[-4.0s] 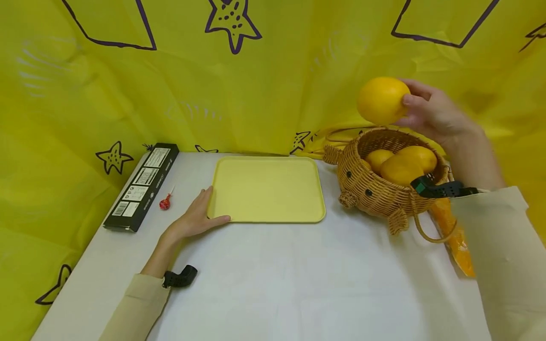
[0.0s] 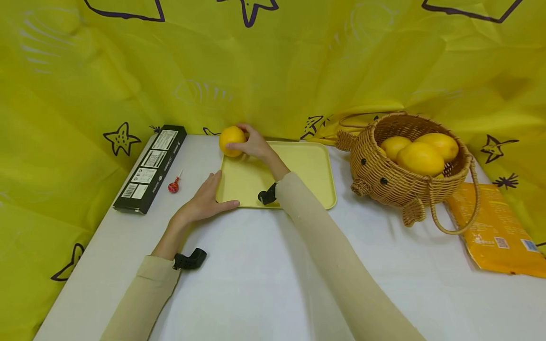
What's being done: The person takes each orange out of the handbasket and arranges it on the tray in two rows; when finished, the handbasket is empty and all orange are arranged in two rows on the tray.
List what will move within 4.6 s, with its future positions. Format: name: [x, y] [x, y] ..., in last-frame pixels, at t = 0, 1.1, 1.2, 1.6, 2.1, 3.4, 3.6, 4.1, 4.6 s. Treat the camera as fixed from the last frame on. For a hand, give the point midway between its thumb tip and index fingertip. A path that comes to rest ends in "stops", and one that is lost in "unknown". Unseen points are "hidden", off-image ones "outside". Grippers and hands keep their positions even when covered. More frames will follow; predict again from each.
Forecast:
right hand: [235, 134] [236, 136] [236, 136] [236, 136] [237, 136] [342, 192] [354, 182] [424, 139] [430, 132]

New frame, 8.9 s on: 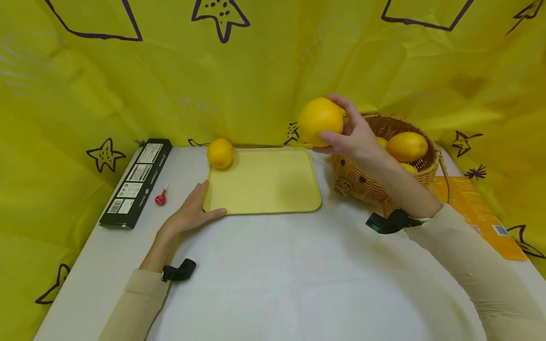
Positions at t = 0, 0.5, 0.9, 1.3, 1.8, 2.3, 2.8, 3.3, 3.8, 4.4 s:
orange: [321, 122] [269, 130] [255, 135] [252, 141] [245, 146] [247, 147] stops
right hand: [326, 114] [274, 125] [259, 133] [255, 140] [249, 143] [250, 145] [250, 147] [249, 147] [250, 147] [257, 145]

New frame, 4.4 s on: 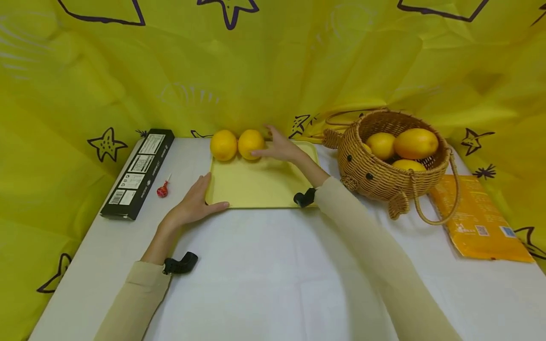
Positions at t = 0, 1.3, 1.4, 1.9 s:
right hand: [262, 139] [381, 137] [387, 126] [385, 122]

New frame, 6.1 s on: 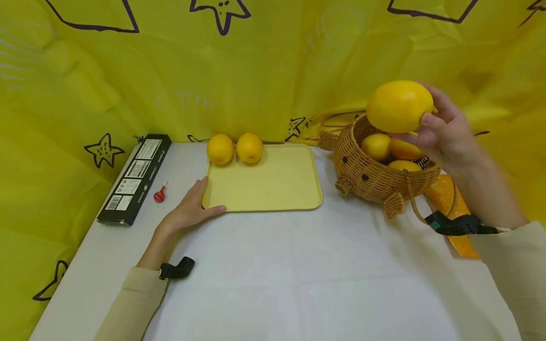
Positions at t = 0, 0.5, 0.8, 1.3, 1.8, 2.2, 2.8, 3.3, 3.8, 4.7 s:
orange: hidden [376, 110] [364, 106] [300, 117] [284, 121] [277, 133] [276, 143] [272, 146] stops

